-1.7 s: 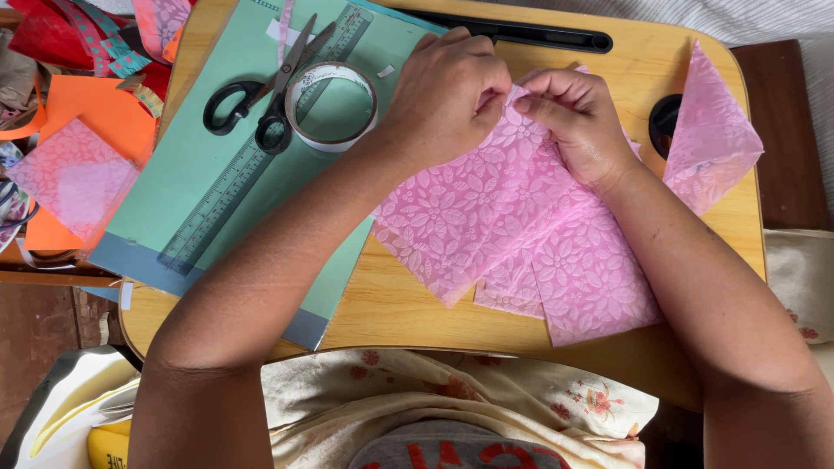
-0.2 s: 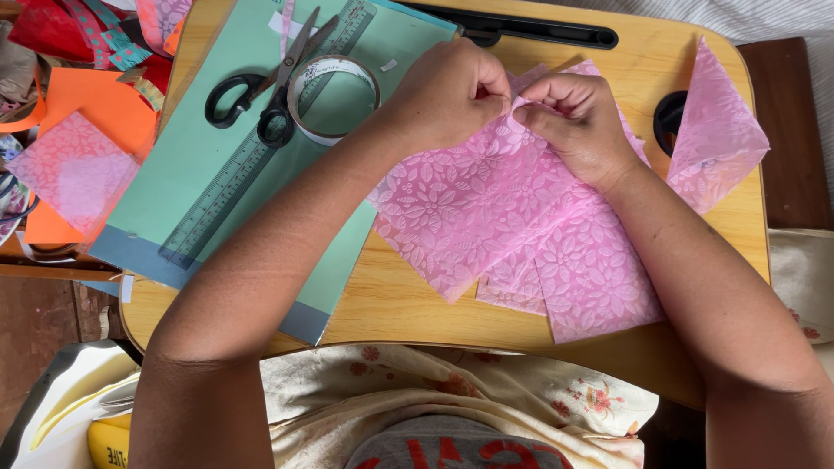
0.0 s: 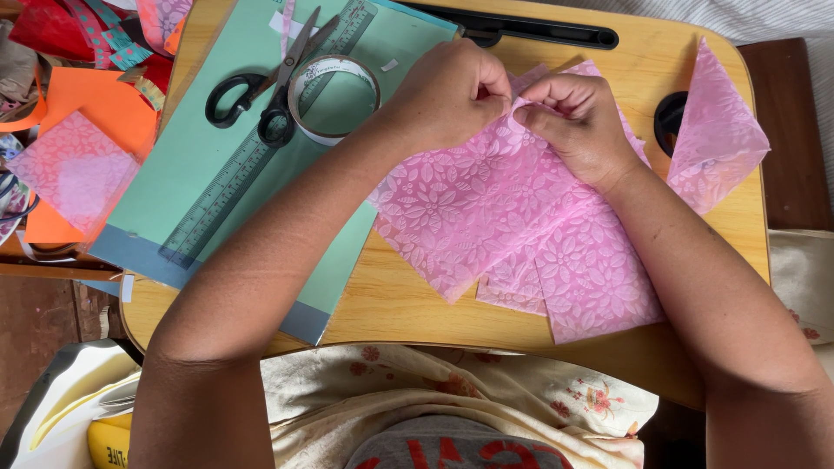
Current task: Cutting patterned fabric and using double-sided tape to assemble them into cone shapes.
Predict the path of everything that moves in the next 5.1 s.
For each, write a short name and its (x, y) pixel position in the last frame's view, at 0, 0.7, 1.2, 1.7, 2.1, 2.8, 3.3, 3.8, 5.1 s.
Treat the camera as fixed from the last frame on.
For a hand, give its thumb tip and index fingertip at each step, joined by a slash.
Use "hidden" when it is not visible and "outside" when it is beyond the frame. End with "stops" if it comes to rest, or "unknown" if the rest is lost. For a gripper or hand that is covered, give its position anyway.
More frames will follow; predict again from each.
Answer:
white tape backing strip: (517, 106) (518, 107) (515, 107) (517, 106) (518, 108) (535, 103) (516, 97) (508, 103) (505, 101)
left hand: (501, 102)/(499, 117) (499, 101)/(501, 118) (493, 100)/(501, 117) (493, 106)/(485, 122) (495, 107)/(496, 117) (523, 91)/(521, 72) (510, 104)/(501, 102) (495, 106)/(492, 100) (509, 82)/(483, 98)
right hand: (513, 113)/(515, 114) (513, 113)/(517, 117) (513, 115)/(513, 116) (513, 113)/(515, 116) (514, 114)/(515, 114) (532, 111)/(534, 103) (507, 111)/(519, 129) (507, 114)/(510, 126) (502, 99)/(545, 128)

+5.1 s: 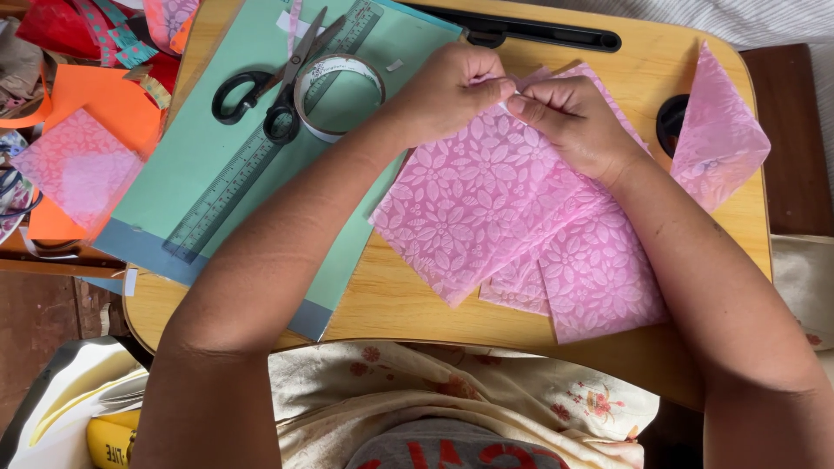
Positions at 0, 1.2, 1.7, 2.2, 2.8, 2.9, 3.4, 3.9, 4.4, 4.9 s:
pink floral fabric sheet: (464, 182) (457, 180) (459, 181) (466, 181) (481, 182) (498, 184) (492, 186) (499, 172) (504, 175) (515, 177)
white tape backing strip: (508, 103) (513, 99) (522, 100) (523, 102) (519, 92) (522, 91) (518, 99) (522, 82) hidden hidden
left hand: (512, 84)/(486, 100) (504, 95)/(482, 105) (513, 99)/(478, 101) (519, 97)/(497, 104) (510, 84)/(494, 92) (508, 85)/(492, 93) (509, 94)/(498, 100) (509, 79)/(508, 66) (506, 75)/(494, 99) (503, 76)/(495, 99)
right hand: (506, 101)/(547, 129) (515, 111)/(548, 133) (505, 113)/(531, 135) (503, 113)/(539, 135) (522, 101)/(535, 127) (528, 99)/(535, 119) (525, 99)/(520, 115) (515, 109)/(521, 100) (517, 113)/(519, 97) (514, 110)/(513, 101)

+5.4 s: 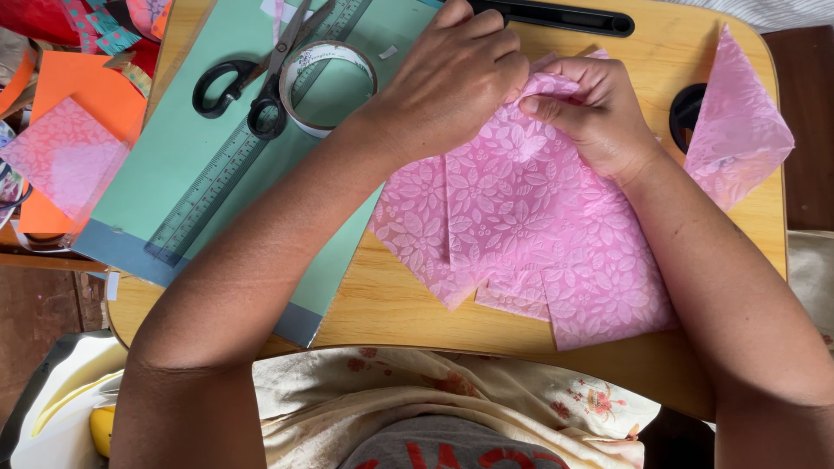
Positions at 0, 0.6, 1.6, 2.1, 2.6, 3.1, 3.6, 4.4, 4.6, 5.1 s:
pink floral fabric sheet: (516, 173) (518, 175) (520, 176) (521, 175) (524, 172) (529, 178) (511, 185) (468, 180) stops
left hand: (508, 74)/(498, 89) (509, 80)/(499, 93) (515, 87)/(500, 96) (510, 90)/(502, 93) (516, 76)/(520, 39) (517, 93)/(529, 47) (495, 84)/(523, 48) (490, 90)/(516, 62) (502, 92)/(521, 62) (497, 99)/(518, 57)
right hand: (516, 104)/(519, 98) (516, 105)/(519, 104) (518, 107)/(525, 107) (520, 107)/(525, 102) (526, 107)/(527, 86) (528, 100)/(523, 95) (528, 93)/(519, 91) (517, 100)/(525, 116) (515, 103)/(534, 123) (513, 108)/(524, 122)

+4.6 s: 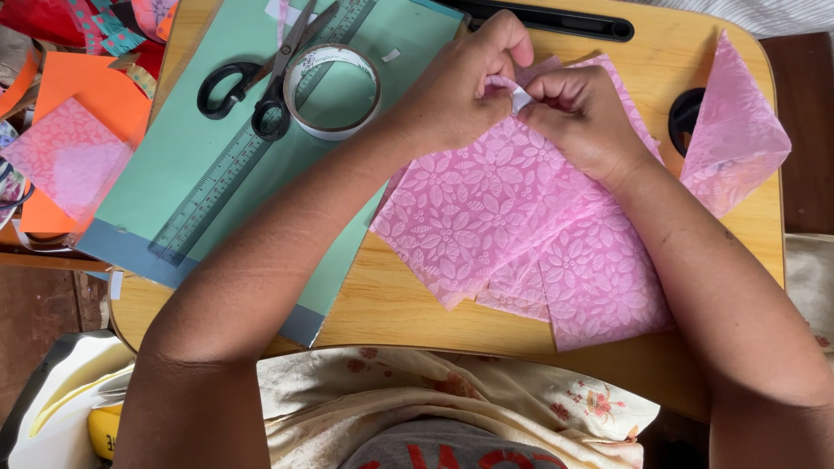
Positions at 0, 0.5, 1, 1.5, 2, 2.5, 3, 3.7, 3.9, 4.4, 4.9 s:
pink floral fabric sheet: (469, 185) (469, 182) (465, 179) (467, 182) (467, 183) (456, 151) (429, 95) (445, 91) (445, 90) (448, 95) (448, 97)
white tape backing strip: (520, 99) (516, 99) (519, 102) (518, 105) (516, 100) (520, 89) (526, 81) (528, 89) (530, 88) (525, 104) hidden
left hand: (502, 96)/(522, 66) (498, 103)/(518, 61) (504, 84)/(518, 70) (513, 84)/(513, 95) (501, 101)/(515, 92) (499, 61)/(516, 38) (512, 44)/(531, 12) (506, 91)/(513, 106) (506, 97)/(511, 112) (509, 94)/(507, 119) (503, 95)/(507, 107)

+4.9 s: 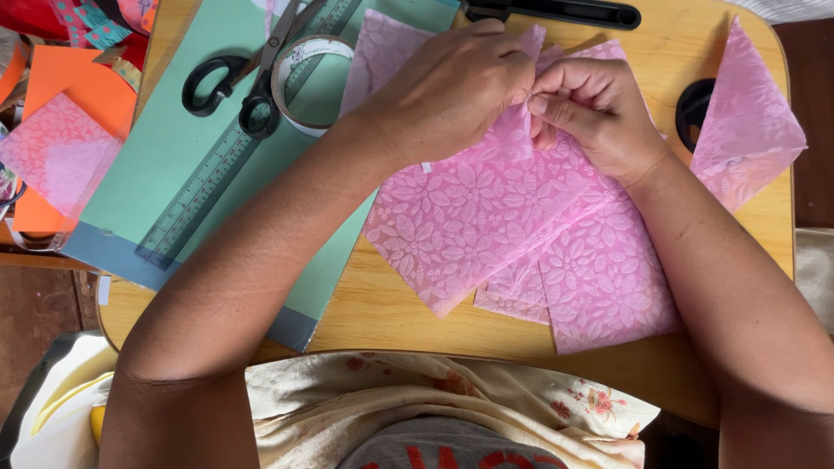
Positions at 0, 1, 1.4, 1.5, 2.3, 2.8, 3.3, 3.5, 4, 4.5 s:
pink floral fabric sheet: (443, 89) (448, 93) (448, 94) (447, 94) (441, 87) (441, 84) (447, 85) (440, 85) (453, 89) (457, 143)
white tape backing strip: hidden hidden (534, 103) (533, 104) (529, 96) (526, 86) (474, 1) outside outside outside
left hand: (501, 87)/(505, 99) (516, 96)/(506, 108) (517, 95)/(505, 108) (519, 95)/(504, 109) (510, 87)/(500, 96) (515, 85)/(505, 91) (450, 7)/(446, 22) outside outside (478, 77)/(490, 77)
right hand: (528, 103)/(533, 113) (531, 109)/(537, 118) (532, 109)/(537, 118) (531, 109)/(537, 119) (529, 107)/(531, 112) (533, 103)/(528, 98) (537, 105)/(533, 105) (538, 105)/(533, 105) (556, 106)/(547, 100) (546, 81)/(537, 65)

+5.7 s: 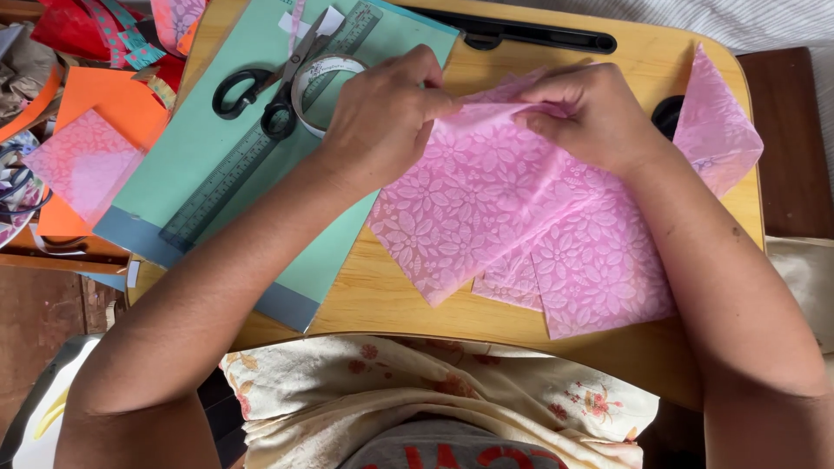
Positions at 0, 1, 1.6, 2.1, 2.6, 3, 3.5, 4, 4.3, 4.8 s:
pink floral fabric sheet: (482, 159) (481, 131) (477, 119) (470, 123) (473, 123) (473, 124) (474, 124) (472, 117) stops
left hand: (424, 100)/(456, 101) (493, 106)/(465, 127) (457, 88)/(466, 99) (451, 113)/(464, 115) (434, 123)/(468, 116) (441, 125)/(470, 119) (441, 124)/(469, 122) (436, 117)/(463, 116) (445, 113)/(460, 130) (458, 119)/(468, 122)
right hand: (516, 117)/(513, 106) (529, 97)/(521, 84) (546, 145)/(524, 93) (556, 111)/(551, 105) (562, 112)/(556, 109) (570, 109)/(561, 97) (572, 110)/(566, 94) (564, 109)/(559, 93) stops

